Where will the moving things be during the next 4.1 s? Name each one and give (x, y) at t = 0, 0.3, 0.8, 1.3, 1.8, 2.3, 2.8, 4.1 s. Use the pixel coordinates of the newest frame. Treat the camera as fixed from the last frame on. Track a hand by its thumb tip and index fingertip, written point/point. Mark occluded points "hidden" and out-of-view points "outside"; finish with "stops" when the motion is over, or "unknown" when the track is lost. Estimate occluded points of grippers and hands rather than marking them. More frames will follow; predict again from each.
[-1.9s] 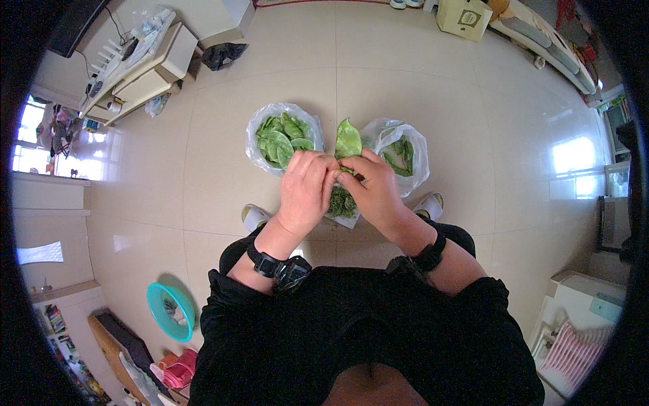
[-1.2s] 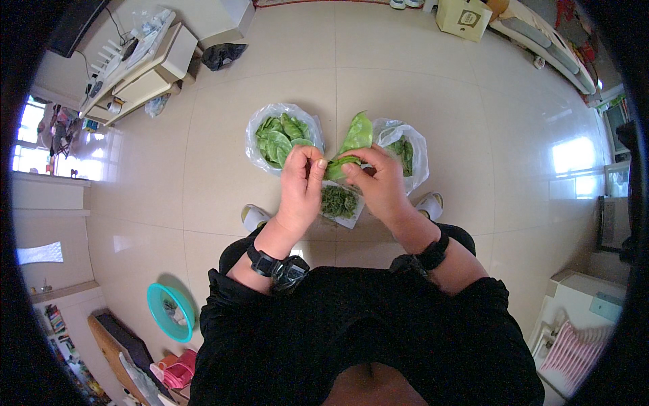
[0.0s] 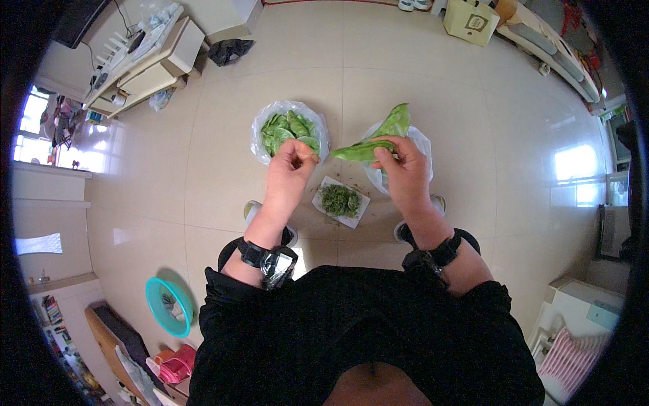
flat green bean pod: (363, 151) (365, 151) (362, 152) (352, 149) (347, 172) (354, 166) (354, 168) (357, 159)
bumpy green bean pod: (392, 125) (394, 124) (388, 123) (401, 119) (352, 147) (353, 141) (349, 146) (360, 135)
left hand: (311, 155)/(309, 156) (324, 165)/(321, 166) (330, 167)/(323, 162) (331, 166)/(332, 175) (334, 166)/(337, 177) (339, 166)/(342, 167) (341, 171)/(341, 174) (339, 164)/(341, 168)
right hand: (377, 150)/(375, 143) (378, 150)/(376, 142) (376, 153)/(373, 145) (380, 154)/(381, 125) (353, 178)/(351, 164) (356, 171)/(355, 163) (353, 174)/(354, 166) (355, 164)/(356, 159)

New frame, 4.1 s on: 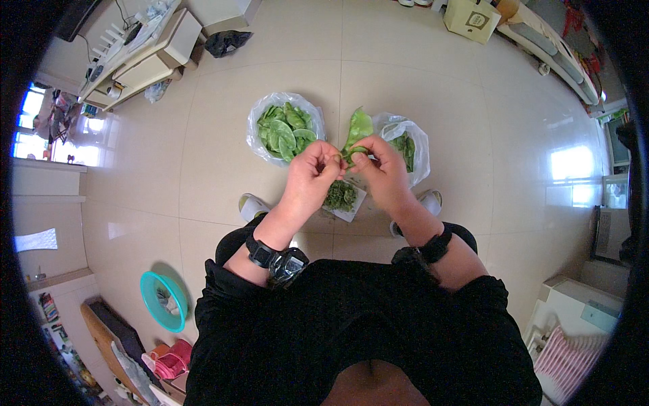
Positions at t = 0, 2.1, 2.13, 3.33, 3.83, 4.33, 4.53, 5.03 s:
flat green bean pod: (355, 152) (358, 152) (359, 151) (372, 152) (371, 150) (357, 157) (349, 151) (354, 146)
bumpy green bean pod: (359, 128) (370, 122) (373, 121) (378, 126) (377, 125) (374, 126) (374, 119) (346, 127)
left hand: (337, 157)/(339, 161) (335, 167)/(330, 167) (334, 167)/(329, 167) (335, 176)/(331, 175) (342, 169)/(336, 163) (340, 172)/(334, 171) stops
right hand: (353, 157)/(354, 152) (365, 148)/(364, 144) (367, 145)/(367, 142) (405, 130)/(393, 126) (397, 132)/(387, 129) (392, 130)/(379, 126) (375, 136)/(366, 132) (352, 156)/(344, 146)

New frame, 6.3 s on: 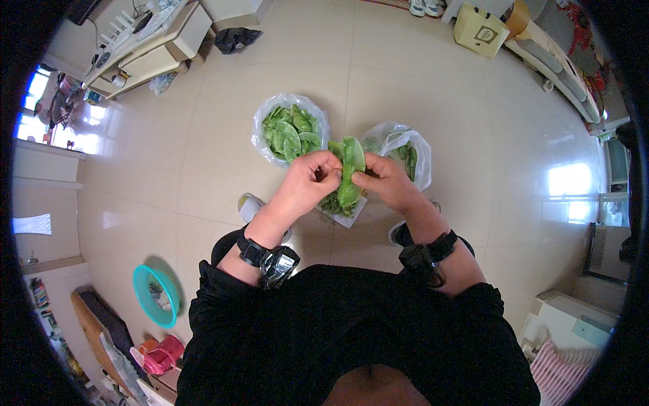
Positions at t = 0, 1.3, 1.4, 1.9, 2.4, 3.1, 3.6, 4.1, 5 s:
flat green bean pod: (351, 172) (354, 175) (353, 176) (351, 181) (363, 177) (372, 159) stops
bumpy green bean pod: (337, 149) hidden hidden (339, 167) (346, 166) (366, 134) stops
left hand: (338, 174)/(336, 177) (342, 171)/(338, 174) (340, 172)/(336, 174) (328, 164)/(325, 162) (304, 158)/(302, 157) (329, 170)/(327, 172) (327, 178)/(338, 160) (322, 176)/(335, 152) (327, 178)/(342, 155)
right hand: (352, 178)/(344, 169) (354, 173)/(344, 170) (352, 174)/(342, 170) (351, 176)/(341, 175) (366, 169)/(350, 163) (376, 164)/(366, 146) (376, 161)/(367, 144) stops

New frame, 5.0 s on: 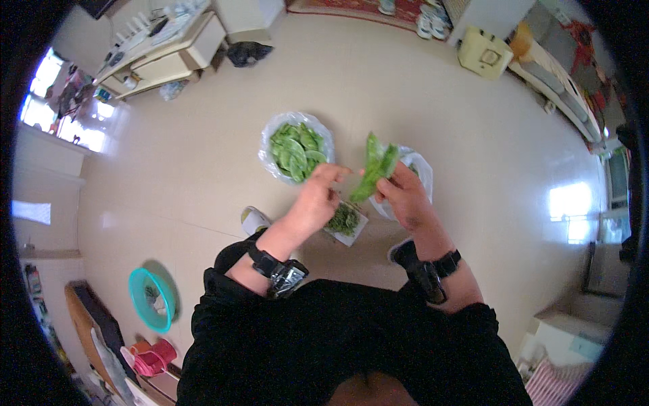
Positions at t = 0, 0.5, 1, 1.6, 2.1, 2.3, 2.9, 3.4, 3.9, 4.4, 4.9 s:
flat green bean pod: (376, 176) (382, 169) (374, 171) (378, 162) (381, 162) (381, 161) (387, 159) (390, 158) (396, 159) (393, 162) (389, 167)
left hand: (331, 196)/(347, 174) (350, 184)/(349, 182) (357, 194)/(349, 188) (355, 181)/(350, 179) (353, 179)/(348, 173) (352, 178)/(347, 171) (356, 178)/(353, 169) (361, 177)/(355, 168) (359, 173)/(354, 166) (355, 173)/(350, 169) (350, 181)/(345, 174)

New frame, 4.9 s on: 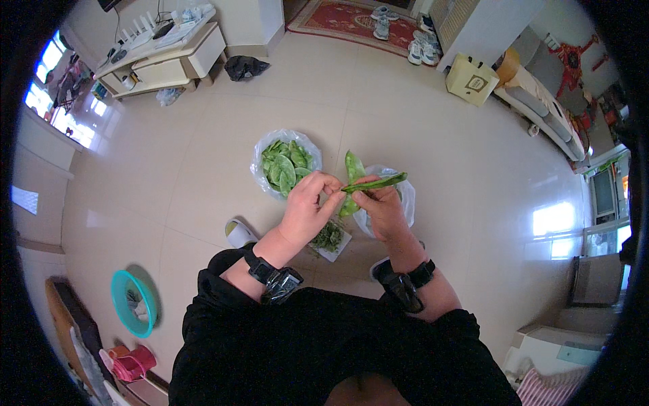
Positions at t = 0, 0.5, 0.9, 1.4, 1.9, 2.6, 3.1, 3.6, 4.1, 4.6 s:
flat green bean pod: (375, 184) (371, 191) (368, 191) (362, 189) (366, 183) (359, 184) (362, 181) (346, 191) (352, 188) (351, 188)
bumpy green bean pod: (354, 173) (349, 174) (348, 174) (346, 177) (347, 179) (347, 190) (348, 207) (350, 221) stops
left hand: (340, 195)/(335, 188) (342, 197)/(340, 192) (341, 197)/(338, 192) (339, 196)/(336, 193) (330, 188)/(325, 190) (339, 205)/(332, 206) (338, 204)/(334, 198) (337, 194)/(332, 192) (323, 179)/(325, 185) (326, 182)/(327, 187)
right hand: (353, 196)/(353, 186) (343, 200)/(345, 191) (343, 200)/(345, 191) (345, 202)/(346, 195) (351, 196)/(346, 193) (347, 201)/(349, 196) (351, 194)/(349, 193) (341, 202)/(346, 202) (349, 196)/(354, 202) (349, 196)/(353, 202)

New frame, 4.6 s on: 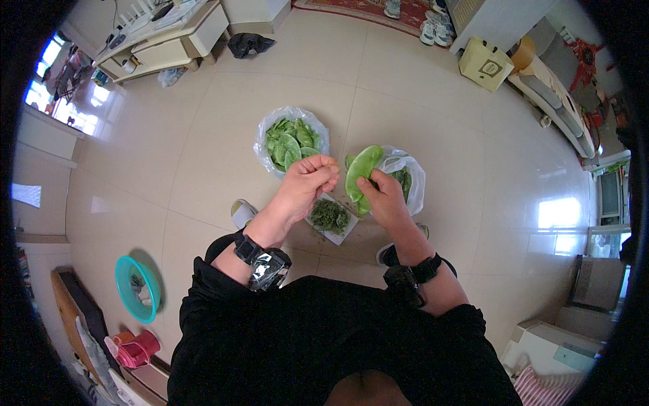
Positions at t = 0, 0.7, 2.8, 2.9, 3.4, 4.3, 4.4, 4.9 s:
flat green bean pod: (360, 171) (380, 158) (293, 134) stops
bumpy green bean pod: (362, 204) (364, 163) (360, 178) (362, 176) (367, 166) (353, 198) (352, 198) hidden
left hand: (334, 165)/(335, 170) (343, 173)/(346, 176) (346, 179)/(349, 187) (348, 184)/(349, 195) (344, 188)/(340, 191) (344, 201)/(337, 200) stops
right hand: (359, 180)/(362, 187) (378, 167)/(367, 163) (362, 182)/(372, 169) (363, 179)/(374, 167) (372, 176)/(383, 157) (354, 198)/(354, 196) stops

